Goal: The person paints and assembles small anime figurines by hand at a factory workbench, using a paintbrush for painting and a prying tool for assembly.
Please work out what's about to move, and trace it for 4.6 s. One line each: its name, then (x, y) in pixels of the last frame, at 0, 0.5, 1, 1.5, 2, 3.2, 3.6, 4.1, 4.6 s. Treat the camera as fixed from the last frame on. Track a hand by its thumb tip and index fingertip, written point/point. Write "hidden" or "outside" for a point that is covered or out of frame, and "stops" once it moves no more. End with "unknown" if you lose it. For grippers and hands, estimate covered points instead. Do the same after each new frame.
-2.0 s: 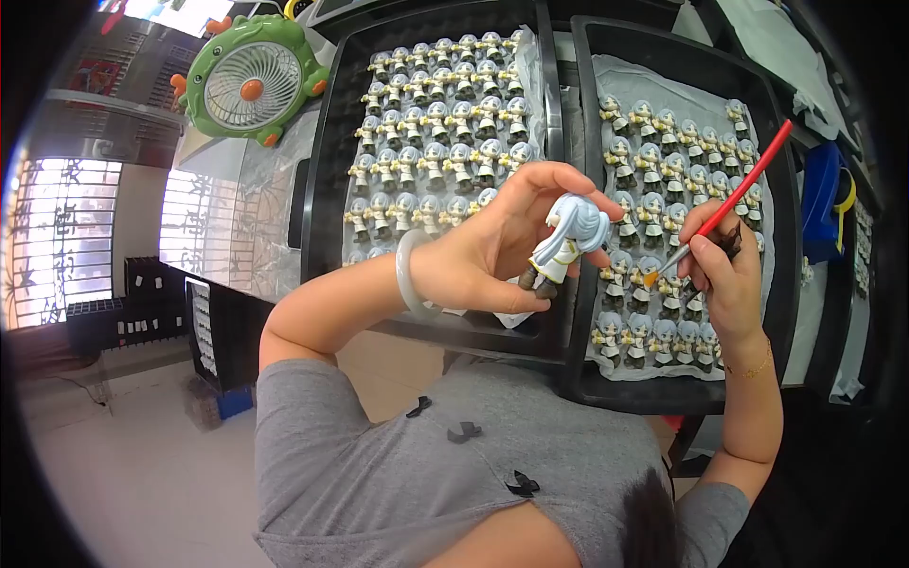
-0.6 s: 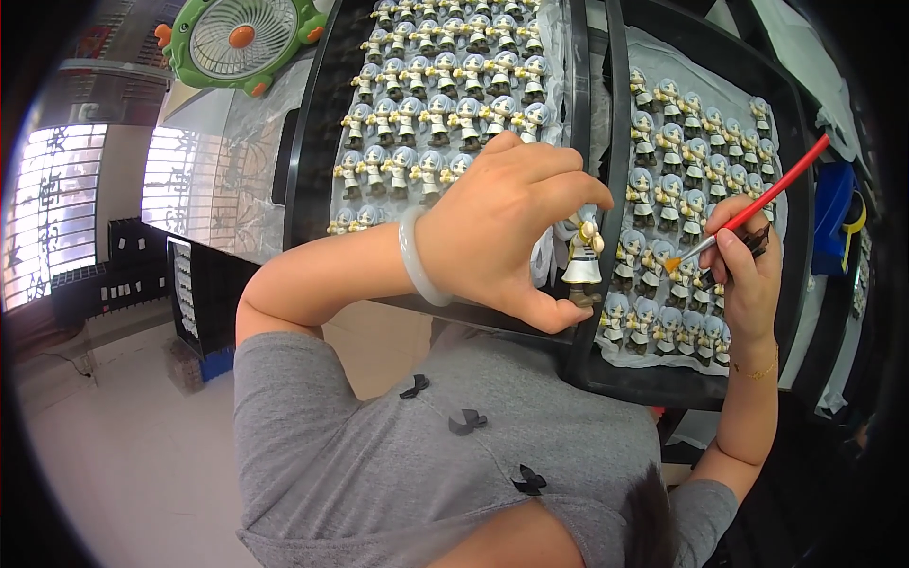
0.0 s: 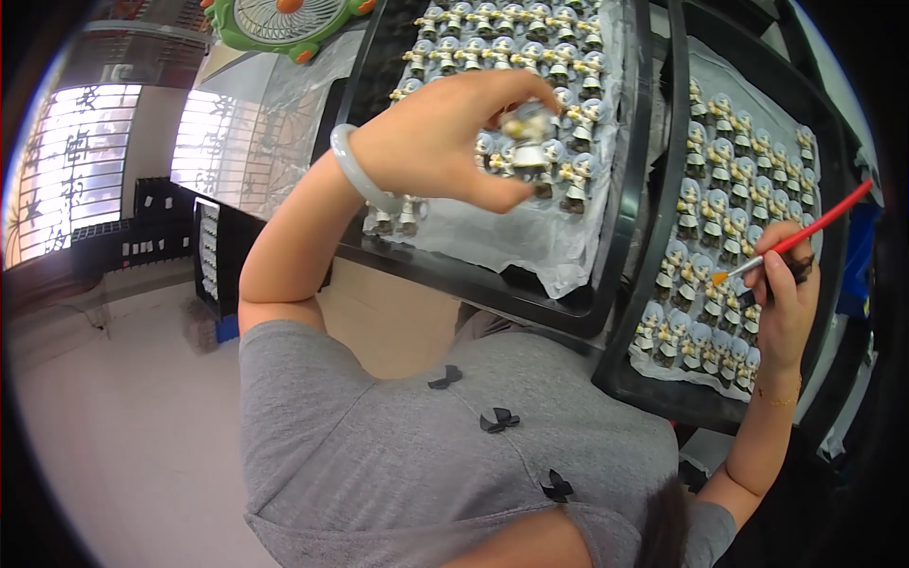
red-handled paintbrush: (795, 239) (783, 229) (751, 229) (807, 209) (795, 235) (786, 230) (786, 231) (788, 230) (724, 233)
dark metal prying tool: (797, 268) (778, 264) (748, 297) (784, 283) (786, 274) (777, 266) (777, 267) (780, 267) (721, 295)
silver-haired anime figurine: (530, 142) (429, 208) hidden hidden hidden (433, 204) stops
silver-haired anime figurine: (805, 143) (805, 143) (803, 140) (814, 120) (647, 228) (607, 254) (602, 265) (458, 214) (453, 221)
left hand: (512, 189)/(543, 113) (419, 237)/(449, 191) (800, 134)/(802, 126) (820, 112)/(822, 103) (577, 289)/(674, 136) (597, 311)/(629, 209) (591, 332)/(597, 234) (444, 237)/(479, 188) (677, 136)/(683, 129)
right hand: (771, 252)/(761, 245) (749, 257)/(743, 244) (731, 312)/(729, 303) (770, 288)/(769, 284) (761, 274)/(756, 269) (752, 265)/(744, 258) (751, 262)/(744, 257) (756, 259)/(749, 257) (705, 299)/(705, 297)

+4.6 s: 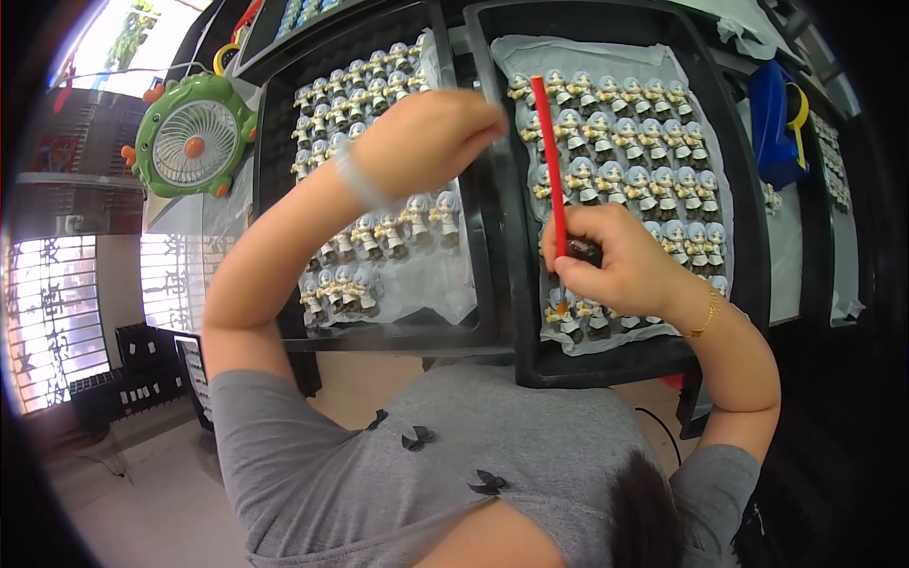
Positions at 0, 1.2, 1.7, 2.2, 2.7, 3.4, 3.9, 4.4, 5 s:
red-handled paintbrush: (554, 196) (624, 155) (620, 157) (620, 158) (621, 158) (628, 156) (628, 176) (628, 180) (627, 184)
dark metal prying tool: (581, 250) (635, 198) (629, 199) (629, 203) (631, 202) (638, 199) (646, 198) stops
silver-haired anime figurine: (558, 91) (445, 251) (450, 259) (462, 250) (473, 267) (380, 201) (394, 293) stops
left hand: (490, 141)/(495, 131) (435, 312)/(460, 184) (452, 316)/(460, 203) (456, 292)/(475, 195) (473, 313)/(472, 224) (394, 250)/(386, 169) (356, 295)/(367, 264) (338, 314)/(318, 281) (346, 319)/(334, 278)
right hand: (564, 262)/(566, 261) (605, 213)/(600, 212) (601, 213)/(596, 212) (599, 216)/(595, 215) (601, 217)/(597, 215) (608, 212)/(603, 212) (616, 209)/(613, 211) unknown

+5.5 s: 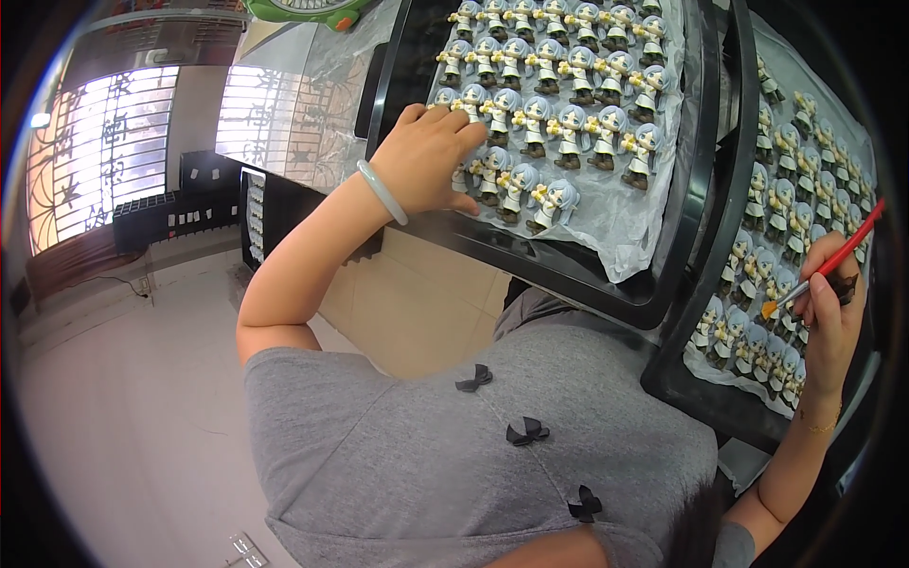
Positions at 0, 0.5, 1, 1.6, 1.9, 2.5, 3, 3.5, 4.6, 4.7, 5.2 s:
red-handled paintbrush: (834, 261) (834, 263) (831, 268) (860, 255) (833, 229) hidden (875, 250) (874, 249) (870, 251) (871, 252) (836, 229)
dark metal prying tool: (841, 287) (842, 287) (841, 289) (857, 290) (821, 283) (874, 301) (861, 291) (859, 290) (859, 290) (860, 291) (820, 293)
silver-haired anime figurine: (491, 176) (487, 186) (494, 186) (503, 186) stops
silver-haired anime figurine: (768, 80) (768, 80) (768, 80) (768, 80) (781, 93) (789, 151) (753, 250) (732, 258) (596, 222) stops
left hand: (465, 201)/(480, 145) (474, 204)/(498, 159) (518, 203)/(530, 176) (549, 204)/(586, 189) (753, 100)/(759, 84) (780, 213)/(828, 140) (700, 322)/(810, 194) (697, 299)/(791, 227) (571, 239)/(623, 195) (570, 242)/(620, 201) (696, 146)/(721, 129)
right hand: (817, 276)/(810, 271) (818, 277)/(810, 272) (818, 279)/(809, 273) (833, 277)/(824, 270) (799, 276)/(797, 274) (856, 285)/(852, 279) (839, 278)/(832, 272) (838, 278)/(831, 271) (836, 278)/(828, 270) (835, 278)/(828, 270) (798, 287)/(796, 290)

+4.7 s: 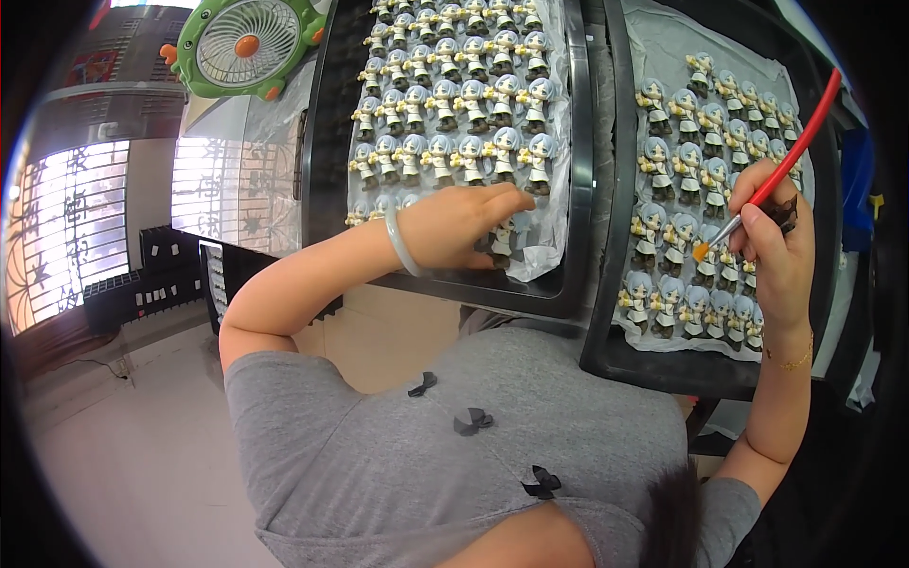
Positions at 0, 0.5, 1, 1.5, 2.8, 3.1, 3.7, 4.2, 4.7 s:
red-handled paintbrush: (781, 172) (749, 172) (788, 175) (773, 169) (762, 163) (759, 163) (754, 161) (743, 154) (743, 159)
dark metal prying tool: (780, 214) (733, 234) (761, 222) (756, 214) (756, 212) (757, 212) (755, 206) (749, 190) (750, 195)
silver-haired anime figurine: (699, 74) (699, 74) (704, 51) (614, 185) (589, 245) (587, 244) (545, 232) (543, 224) (543, 224)
left hand: (490, 260)/(525, 212) (572, 144)/(594, 120) (711, 55)/(707, 36) (570, 292)/(645, 126) (578, 300)/(598, 192) (575, 300)/(586, 193) (532, 268)/(564, 213) (500, 222)/(508, 196) (496, 241)/(514, 210)
right hand: (746, 213)/(737, 209) (704, 236)/(704, 239) (734, 228)/(731, 228) (725, 216)/(720, 214) (728, 216)/(722, 209) (726, 214)/(721, 211) (727, 208)/(720, 202) (722, 188)/(717, 189) (721, 197)/(716, 198)

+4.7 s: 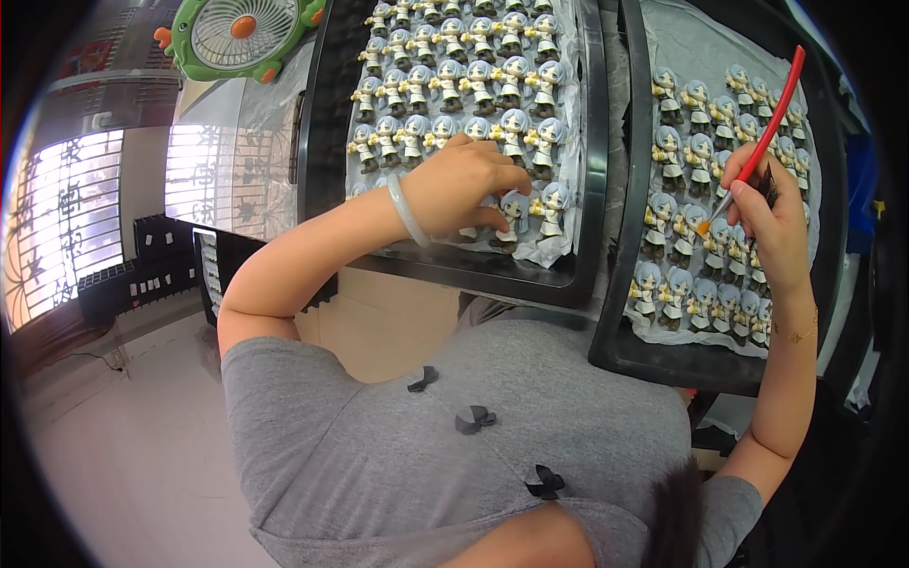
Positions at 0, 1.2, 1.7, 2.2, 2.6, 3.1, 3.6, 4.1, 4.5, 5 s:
red-handled paintbrush: (760, 149) (759, 150) (756, 149) (758, 148) (756, 154) (722, 152) (723, 161) stops
dark metal prying tool: (763, 186) (760, 187) (758, 187) (761, 187) (759, 190) (733, 163) hidden hidden hidden hidden
left hand: (500, 225)/(519, 194) (477, 212)/(498, 204) (477, 219)/(513, 193) (493, 228)/(521, 199) (526, 219)/(553, 191) (521, 216)/(550, 181) (509, 158)/(527, 126) (513, 167)/(533, 130) stops

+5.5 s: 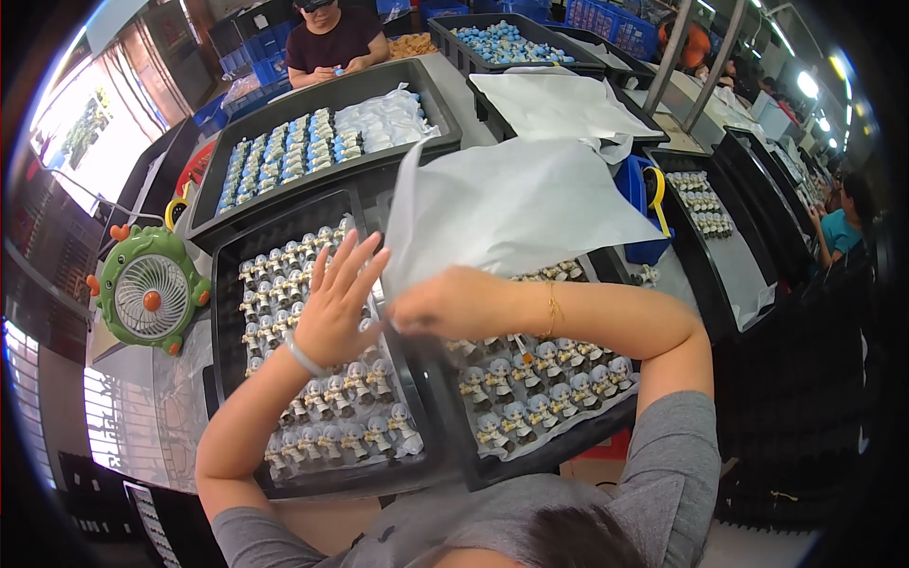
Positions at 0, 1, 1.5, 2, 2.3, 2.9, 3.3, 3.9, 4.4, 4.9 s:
red-handled paintbrush: (523, 348) (523, 348) (523, 348) (523, 348) (523, 348) (523, 348) (523, 348) (523, 348) (523, 348) (501, 314)
dark metal prying tool: hidden (605, 148) (373, 346) (354, 275) (345, 240) (335, 269) (345, 293) (345, 290) (308, 425) hidden
white paper sheet: (504, 210) (319, 400) (303, 407) (324, 397) (327, 371) (341, 378) (345, 368) (336, 359) (317, 352) (316, 339)
left hand: (375, 316)/(382, 250) (288, 496)/(279, 489) (313, 478)/(308, 455) (342, 446)/(327, 379) (336, 431)/(313, 366) (266, 277)/(247, 259) (252, 263)/(253, 257) (258, 263)/(257, 251) (293, 307)/(290, 276) (503, 240)/(500, 226)
right hand: (415, 335)/(411, 328) (603, 163)/(610, 160) (374, 355)/(369, 337) (364, 261)/(364, 257) (353, 231)/(358, 229) (342, 261)/(344, 258) (356, 281)/(360, 279) (356, 282)/(361, 282) (315, 422)/(309, 415) (517, 336)/(527, 331)

